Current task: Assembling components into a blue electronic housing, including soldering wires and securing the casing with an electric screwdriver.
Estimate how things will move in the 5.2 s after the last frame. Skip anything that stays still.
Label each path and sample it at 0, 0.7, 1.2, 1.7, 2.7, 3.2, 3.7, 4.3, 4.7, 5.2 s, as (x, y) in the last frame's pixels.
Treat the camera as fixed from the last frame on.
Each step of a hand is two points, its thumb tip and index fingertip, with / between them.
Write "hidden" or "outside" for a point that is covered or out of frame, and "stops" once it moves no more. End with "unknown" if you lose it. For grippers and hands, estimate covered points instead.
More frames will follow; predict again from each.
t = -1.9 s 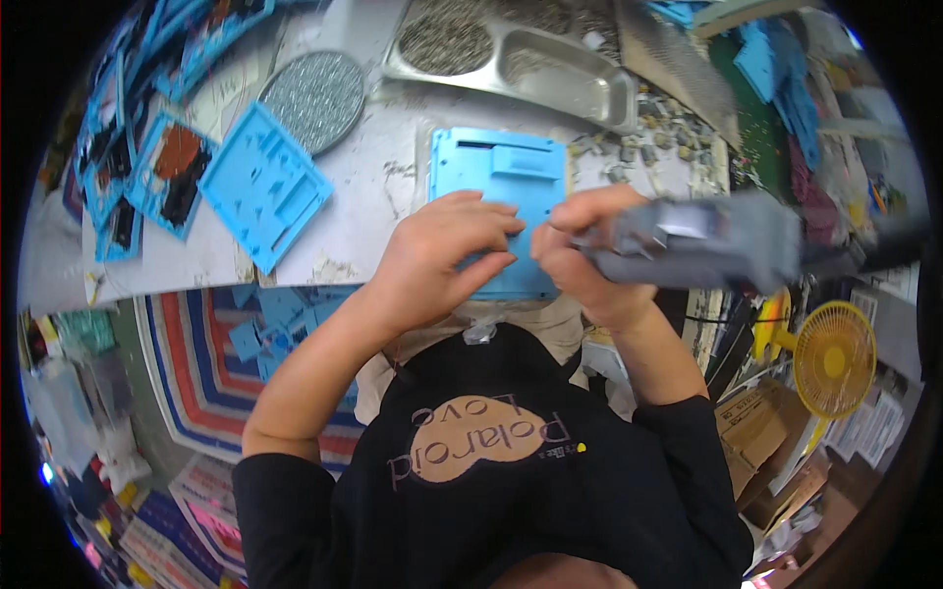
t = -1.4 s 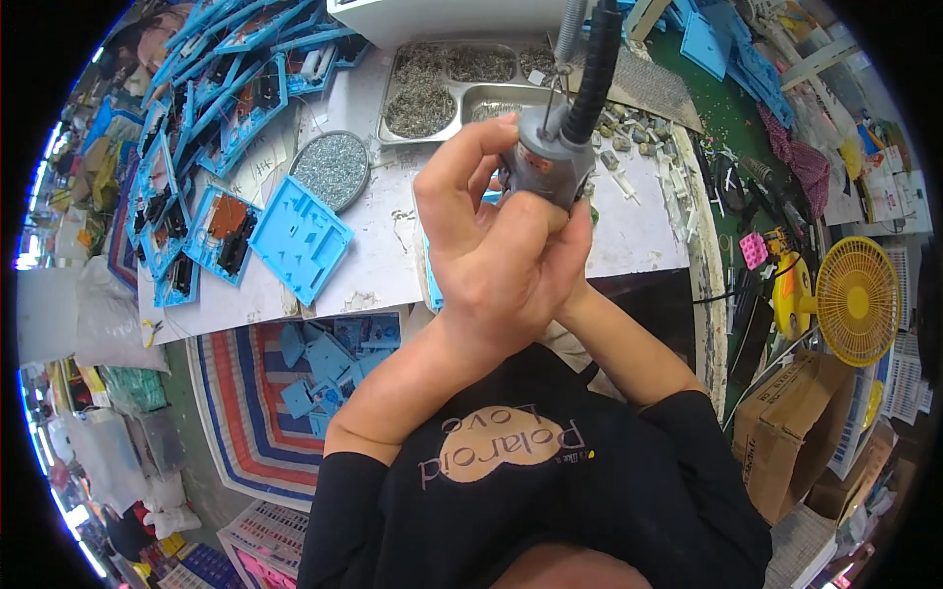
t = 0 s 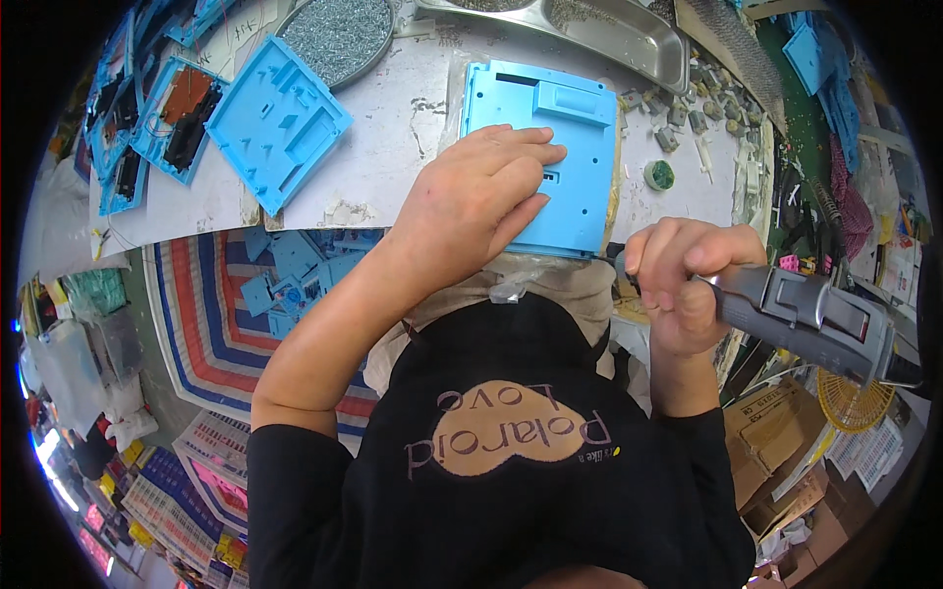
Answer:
gray electric screwdriver: (766, 305) (770, 305) (742, 346) (759, 253) (730, 41) (778, 126) (758, 133) outside outside outside
right hand: (677, 303)/(699, 257) (695, 303)/(706, 250) (616, 326)/(664, 292) (633, 243)/(672, 221) (644, 25)/(660, 46) (721, 187)/(712, 112) (691, 207)/(682, 129) outside outside outside

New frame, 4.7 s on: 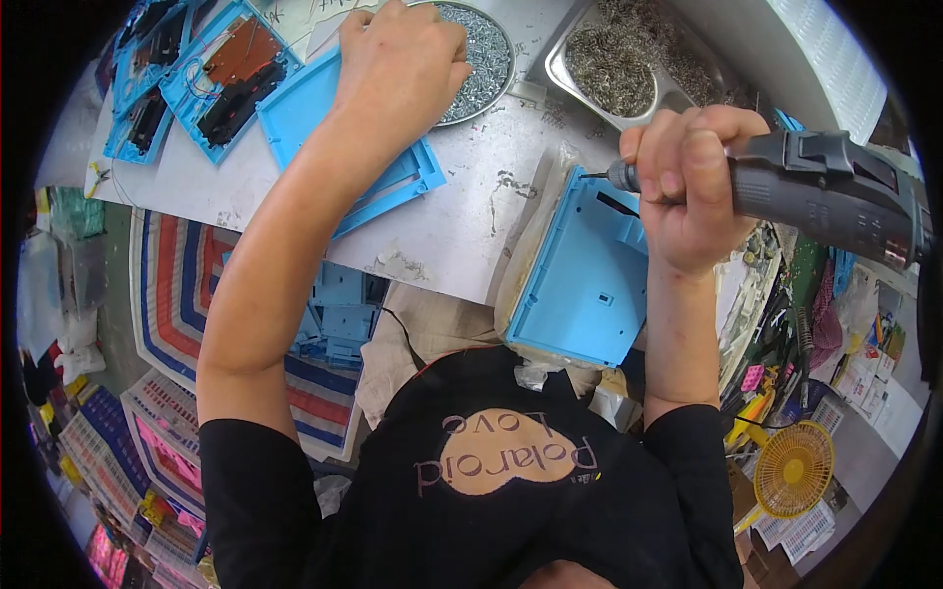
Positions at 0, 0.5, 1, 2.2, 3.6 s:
gray electric screwdriver: (774, 177) (785, 242) (829, 333) (730, 410) (810, 421)
left hand: (461, 64)/(445, 64) (516, 168)/(505, 164) (548, 242)/(557, 234) (528, 195)/(524, 176) (586, 315)/(633, 297)
right hand: (692, 137)/(699, 118) (699, 211)/(723, 190) (783, 344)/(789, 276) (606, 390)/(650, 325) (788, 386)/(810, 355)

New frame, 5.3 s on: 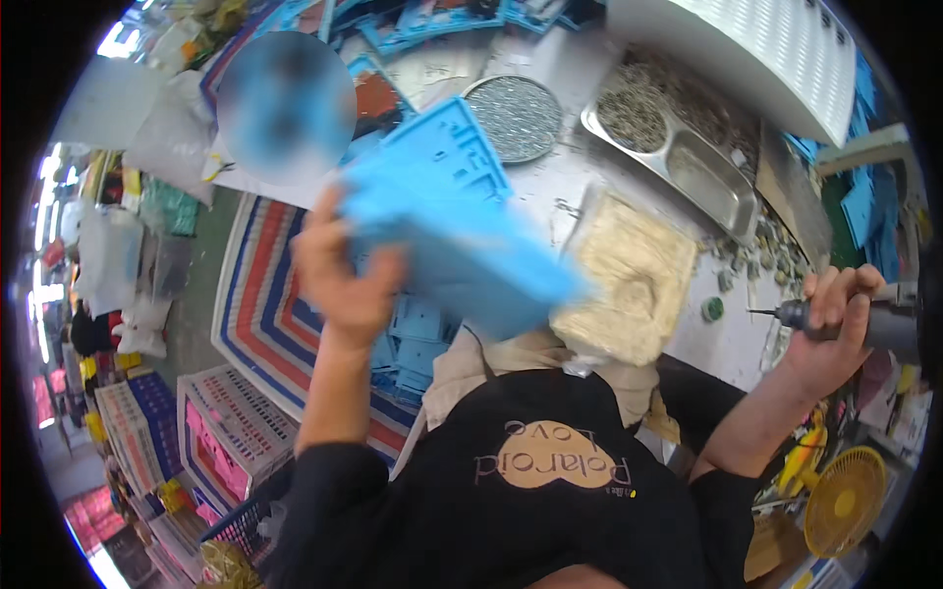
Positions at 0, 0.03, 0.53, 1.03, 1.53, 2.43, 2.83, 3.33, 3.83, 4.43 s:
gray electric screwdriver: (872, 322) (879, 310) (847, 214) (788, 27) stops
closed blue plastic housing: (454, 250) (379, 266) hidden hidden hidden hidden hidden hidden hidden hidden
open blue housing with circuit board: (376, 103) (376, 103) (376, 103) (310, 91) (579, 279) (627, 274) stops
left hand: (433, 240)/(412, 196) (365, 238)/(340, 200) (324, 259)/(305, 256) (273, 111)/(251, 101) (627, 229)/(653, 228) (603, 357)/(616, 339) (543, 331)/(544, 322) (542, 342)/(549, 328) stops
right hand: (852, 295)/(854, 257) (854, 285)/(856, 248) (816, 210)/(832, 179) (842, 264)/(880, 257) (660, 223)/(613, 210) (640, 382)/(635, 370) (586, 348)/(596, 313) (558, 347)/(568, 327) (817, 47)/(818, 49) unknown

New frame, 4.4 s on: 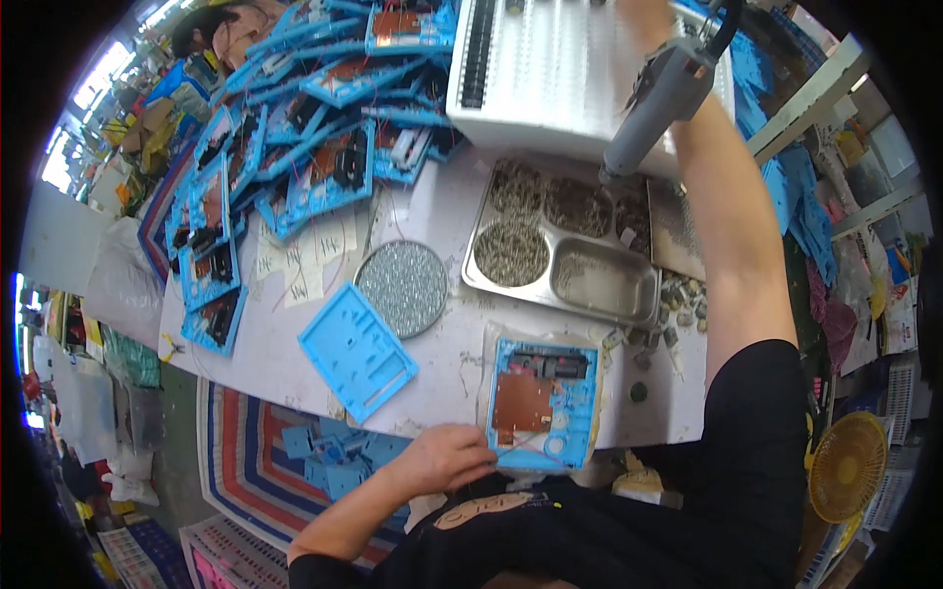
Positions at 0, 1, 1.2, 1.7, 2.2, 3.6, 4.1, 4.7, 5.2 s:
white plastic plunger piece: hidden hidden hidden (706, 368) (684, 339) (614, 452) (610, 465) (589, 423) (569, 420)
left hand: (488, 471)/(492, 460) (484, 465)/(492, 453) (479, 467)/(489, 455) (601, 263)/(597, 255) (630, 265)/(629, 258) (556, 439)/(569, 431) (562, 435)/(565, 421) (545, 404)/(544, 397) (547, 403)/(547, 399)
right hand: outside (561, 451)/(563, 440) (654, 389)/(659, 374) (705, 376)/(704, 357) (677, 354)/(684, 330) (608, 464)/(616, 442) (610, 471)/(611, 449) (597, 433)/(601, 416) (577, 428)/(578, 414)

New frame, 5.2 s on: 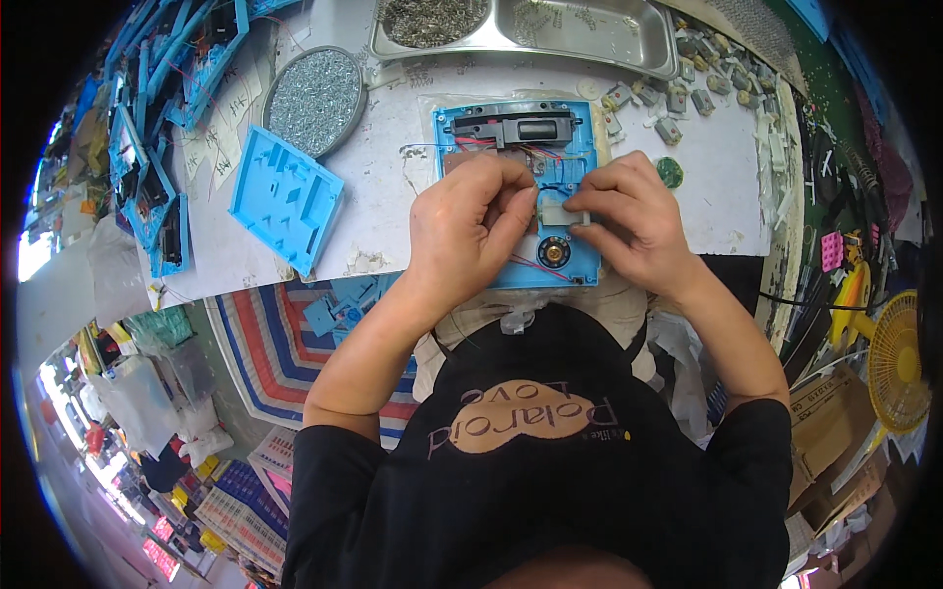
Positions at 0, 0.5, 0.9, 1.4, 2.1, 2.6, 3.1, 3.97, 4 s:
small gray latch block: hidden hidden hidden (757, 165) (712, 192) (761, 198) (760, 201) (728, 199) (729, 199)
left hand: (526, 195)/(524, 188) (509, 201)/(506, 198) (512, 198)/(511, 196) (526, 236)/(530, 226) (697, 187)/(688, 171) outside outside outside outside
right hand: (580, 228)/(576, 206) (741, 162)/(745, 141) (767, 157)/(781, 149) (746, 158)/(745, 142) (706, 212)/(720, 162) (744, 216)/(763, 171) (742, 214)/(760, 172) (716, 220)/(725, 177) (718, 220)/(726, 177)

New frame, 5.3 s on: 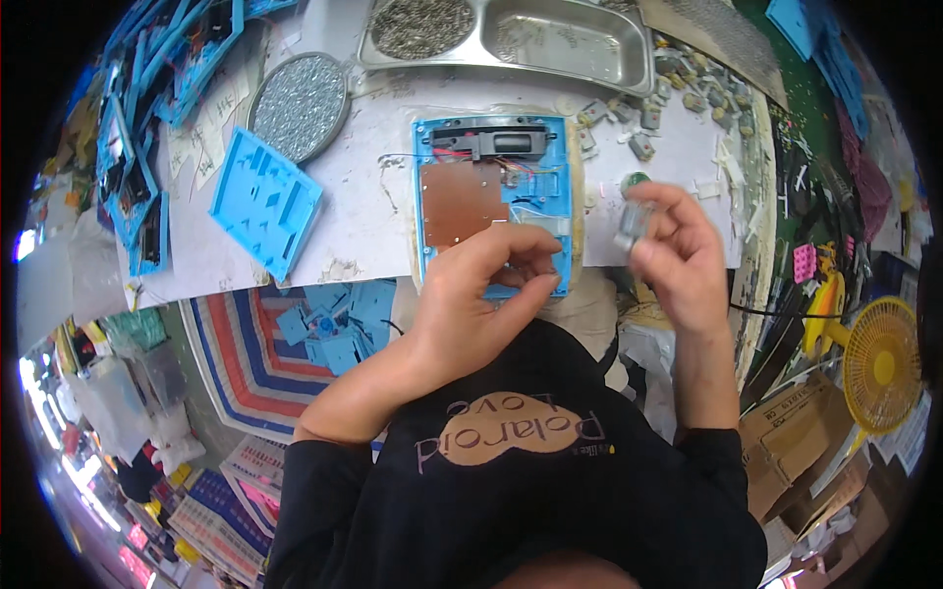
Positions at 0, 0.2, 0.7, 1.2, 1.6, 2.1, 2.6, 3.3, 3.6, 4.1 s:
small gray latch block: (634, 224) (583, 251) (570, 255) (560, 280) (565, 279) (626, 199) (546, 186) (521, 190) (512, 193) hidden
left hand: (542, 284)/(548, 253) (548, 283)/(544, 245) (544, 282)/(535, 253) (528, 287)/(530, 272) (528, 292)/(526, 273) (518, 194)/(533, 179) (475, 215)/(477, 198) (478, 233)/(485, 211) (481, 233)/(485, 211) (536, 209)/(545, 188)
right hand: (630, 246)/(624, 188) (586, 279)/(565, 220) (565, 290)/(561, 229) (569, 296)/(571, 276) (570, 292)/(574, 274) (619, 219)/(633, 187) (558, 202)/(562, 173) (530, 194)/(520, 173) (518, 194)/(505, 175) (538, 197)/(538, 178)

